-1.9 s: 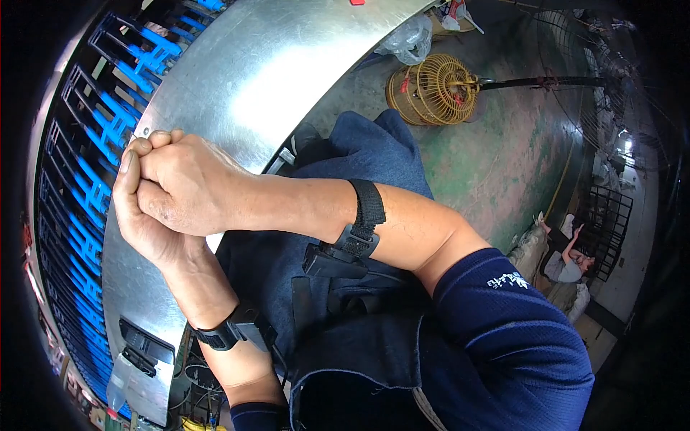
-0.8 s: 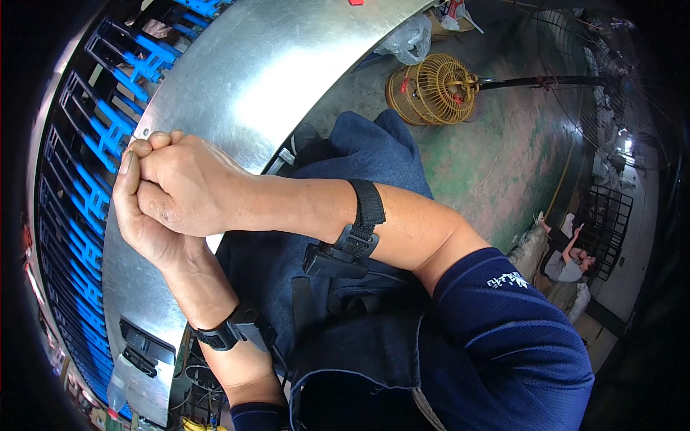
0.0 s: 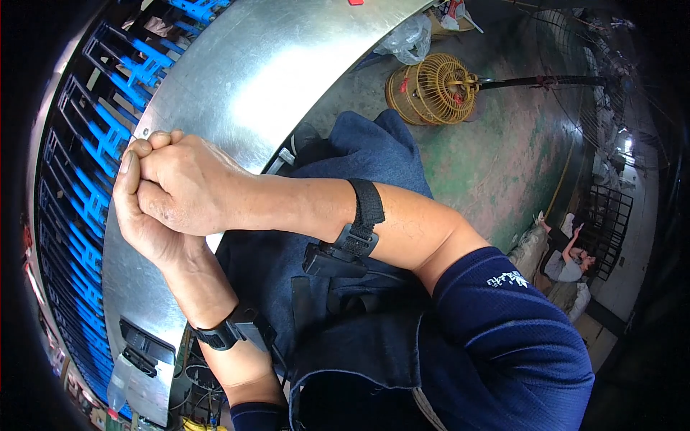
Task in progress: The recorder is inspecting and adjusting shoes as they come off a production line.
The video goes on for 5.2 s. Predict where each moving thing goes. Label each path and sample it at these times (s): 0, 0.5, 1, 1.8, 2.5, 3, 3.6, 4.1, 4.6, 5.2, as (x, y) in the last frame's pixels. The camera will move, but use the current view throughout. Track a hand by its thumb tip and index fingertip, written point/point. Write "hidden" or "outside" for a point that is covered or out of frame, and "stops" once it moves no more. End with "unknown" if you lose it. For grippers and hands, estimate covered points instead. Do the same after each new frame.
left hand: (125, 164)/(145, 147) (129, 157)/(150, 141) (134, 148)/(156, 132) (134, 143)/(159, 127) (138, 135)/(163, 120) (140, 130)/(165, 114) (142, 125)/(168, 110) (147, 117)/(172, 104) (158, 117)/(182, 109) (176, 105)/(196, 99)
right hand: (140, 181)/(148, 194) (142, 177)/(151, 186) (147, 170)/(157, 181) (152, 171)/(165, 179) (153, 160)/(159, 169) (153, 141)/(155, 157) (157, 137)/(160, 158) (160, 141)/(167, 150) (173, 147)/(174, 154) (182, 138)/(189, 146)

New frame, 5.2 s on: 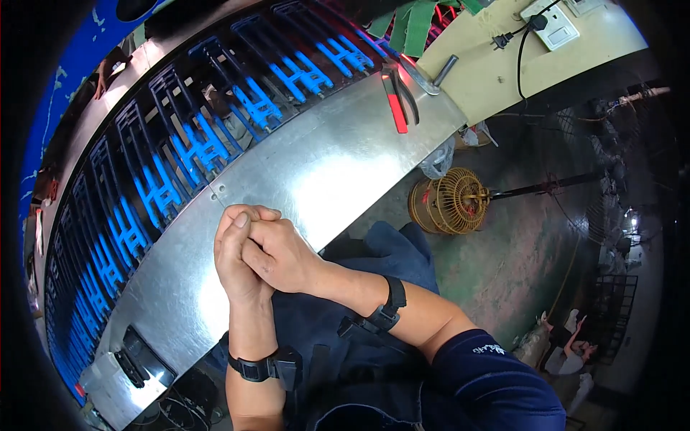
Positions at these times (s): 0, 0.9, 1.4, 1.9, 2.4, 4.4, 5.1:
left hand: (240, 216)/(256, 217) (253, 210)/(266, 212) (251, 205)/(264, 206) (246, 209)/(265, 213) (223, 194)/(258, 200) (234, 182)/(272, 187) (236, 177)/(275, 183)
right hand: (240, 241)/(243, 245) (253, 233)/(255, 241) (250, 230)/(251, 234) (245, 224)/(243, 225) (242, 224)/(243, 227) (260, 213)/(260, 218) (263, 206)/(264, 214)

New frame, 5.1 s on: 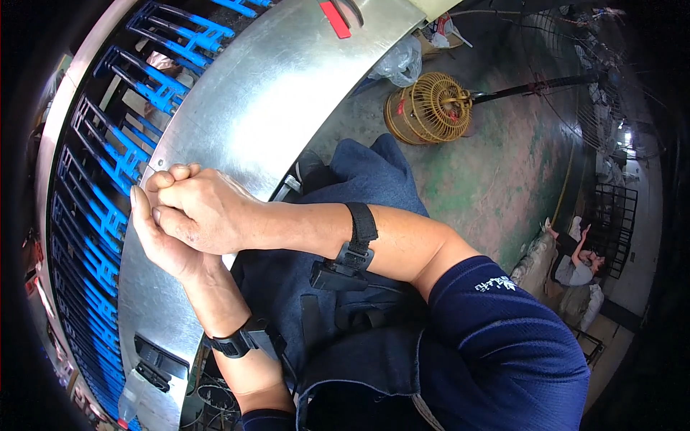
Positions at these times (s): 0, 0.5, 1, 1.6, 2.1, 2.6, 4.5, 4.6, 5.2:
left hand: (133, 193)/(167, 179) (136, 188)/(171, 175) (138, 184)/(172, 172) (178, 156)/(185, 124) (193, 171)/(204, 148) (173, 198)/(175, 174) (184, 159)/(187, 154) (185, 158)/(188, 154) (158, 179)/(163, 159)
right hand: (164, 210)/(176, 212) (159, 207)/(164, 208) (168, 204)/(182, 205) (206, 134)/(202, 135) unknown

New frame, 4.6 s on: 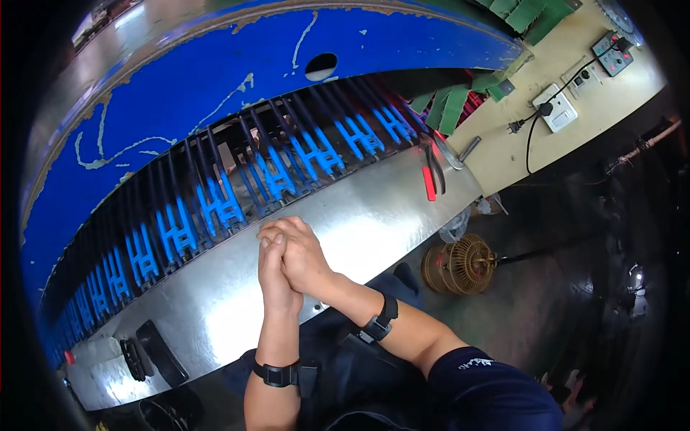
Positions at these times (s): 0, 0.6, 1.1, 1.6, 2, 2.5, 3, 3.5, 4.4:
left hand: (263, 232)/(267, 230) (267, 245)/(271, 232) (262, 257)/(264, 243) (264, 256)/(269, 247) (270, 255)/(278, 252) (272, 253)/(285, 261) (273, 252)/(285, 261) (239, 270)/(250, 270) (235, 271)/(246, 267)
right hand: (267, 246)/(263, 238) (259, 254)/(254, 243) (257, 272)/(244, 258) (260, 275)/(245, 260) (262, 275)/(249, 258) (262, 275)/(253, 262) (263, 275)/(255, 262) (235, 294)/(226, 277) (232, 294)/(228, 282)

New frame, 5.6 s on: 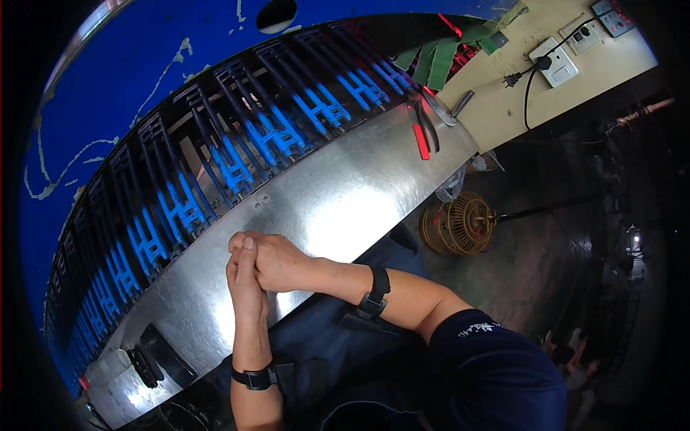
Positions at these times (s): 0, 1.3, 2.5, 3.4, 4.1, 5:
left hand: (246, 238)/(259, 240) (228, 238)/(244, 234) (234, 235)/(250, 231) (237, 232)/(253, 229) (244, 232)/(260, 227) (264, 231)/(277, 234)
right hand: (244, 265)/(239, 258) (236, 269)/(236, 255) (243, 264)/(246, 255) (247, 264)/(247, 250) (248, 262)/(247, 247) (263, 256)/(252, 246)

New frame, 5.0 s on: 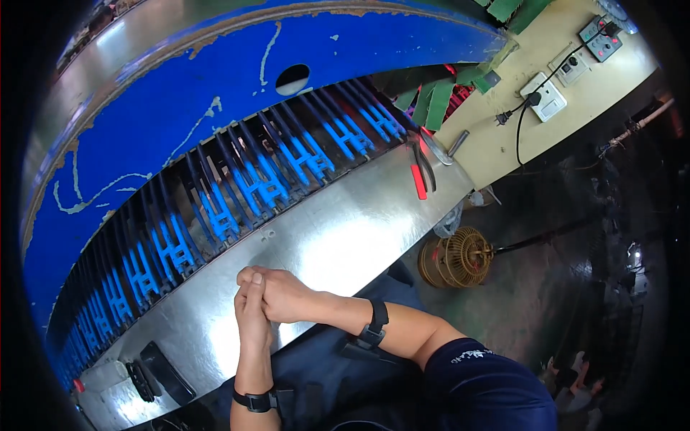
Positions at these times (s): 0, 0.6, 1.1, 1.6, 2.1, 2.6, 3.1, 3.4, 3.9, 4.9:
black rubber shoe sole: hidden (466, 9) (460, 6) (322, 209) (270, 281) (282, 284) (280, 276) (279, 268) (224, 428) (292, 430)
black leather shoe upper: hidden hidden hidden hidden hidden hidden hidden (392, 118) (341, 248) (383, 396)
left hand: (254, 275)/(267, 278) (303, 287)/(297, 282) (305, 284)/(299, 280) (274, 272)/(268, 261) (243, 272)/(218, 256) (246, 262)/(219, 250) (249, 259)/(221, 244) (248, 253)/(218, 236) (146, 429)/(162, 405) (209, 422)/(232, 410)
right hand: (253, 297)/(244, 287) (496, 11)/(494, 4) (480, 1)/(496, 10) (356, 290)/(378, 281) (404, 90)/(407, 89) (382, 73)/(386, 72) (376, 95)/(382, 95) (384, 112)/(389, 112) (396, 245)/(385, 242) (396, 372)/(360, 395)

